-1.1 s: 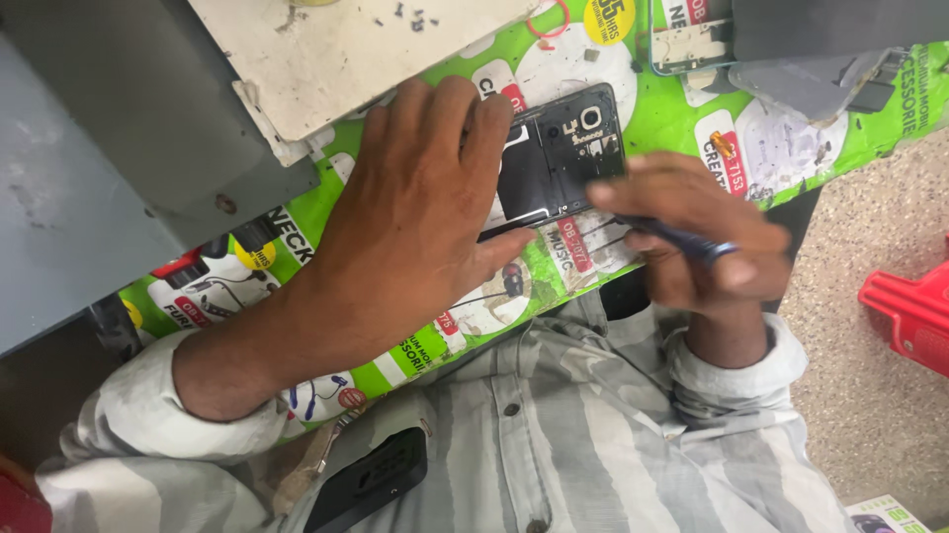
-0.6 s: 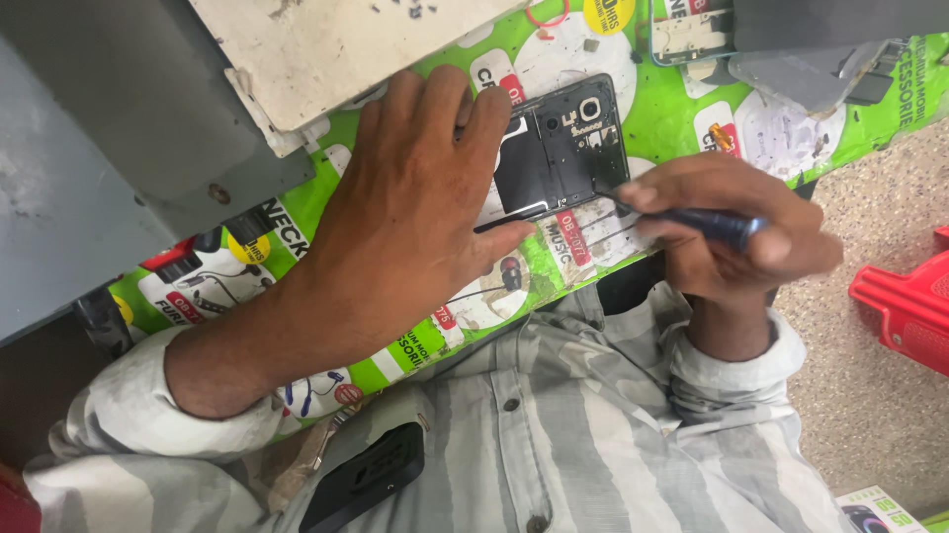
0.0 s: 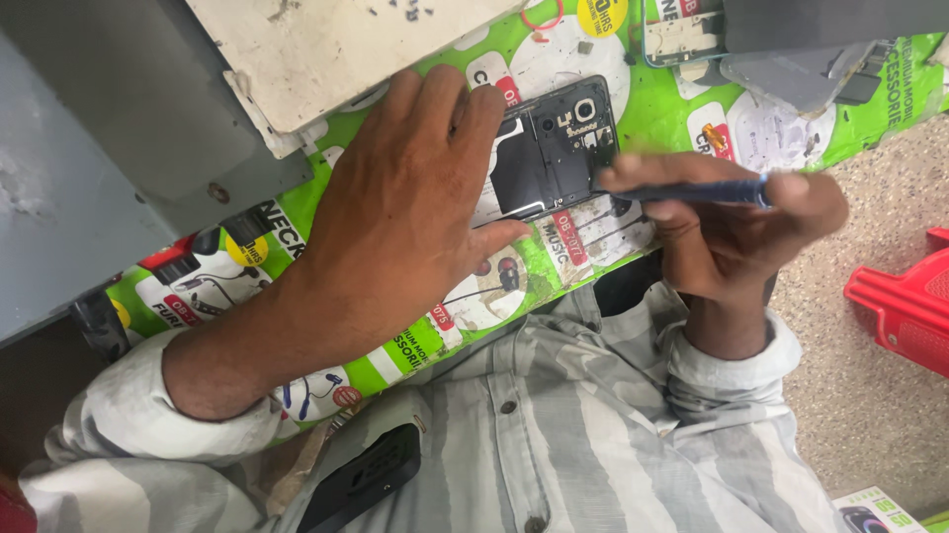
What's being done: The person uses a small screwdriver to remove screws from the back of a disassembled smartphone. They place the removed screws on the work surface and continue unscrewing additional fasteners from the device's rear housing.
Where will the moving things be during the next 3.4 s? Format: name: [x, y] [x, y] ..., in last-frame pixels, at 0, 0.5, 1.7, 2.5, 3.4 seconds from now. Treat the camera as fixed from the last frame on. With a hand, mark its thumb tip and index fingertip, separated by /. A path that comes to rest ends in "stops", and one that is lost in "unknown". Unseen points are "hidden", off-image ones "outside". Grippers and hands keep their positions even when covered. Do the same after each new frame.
small blue screwdriver: [694, 191] [757, 171] [687, 206] [657, 229] [707, 195]
right hand: [631, 216]/[743, 197] [693, 173]/[885, 158] [633, 201]/[750, 206] [623, 232]/[726, 250] [654, 189]/[788, 193]

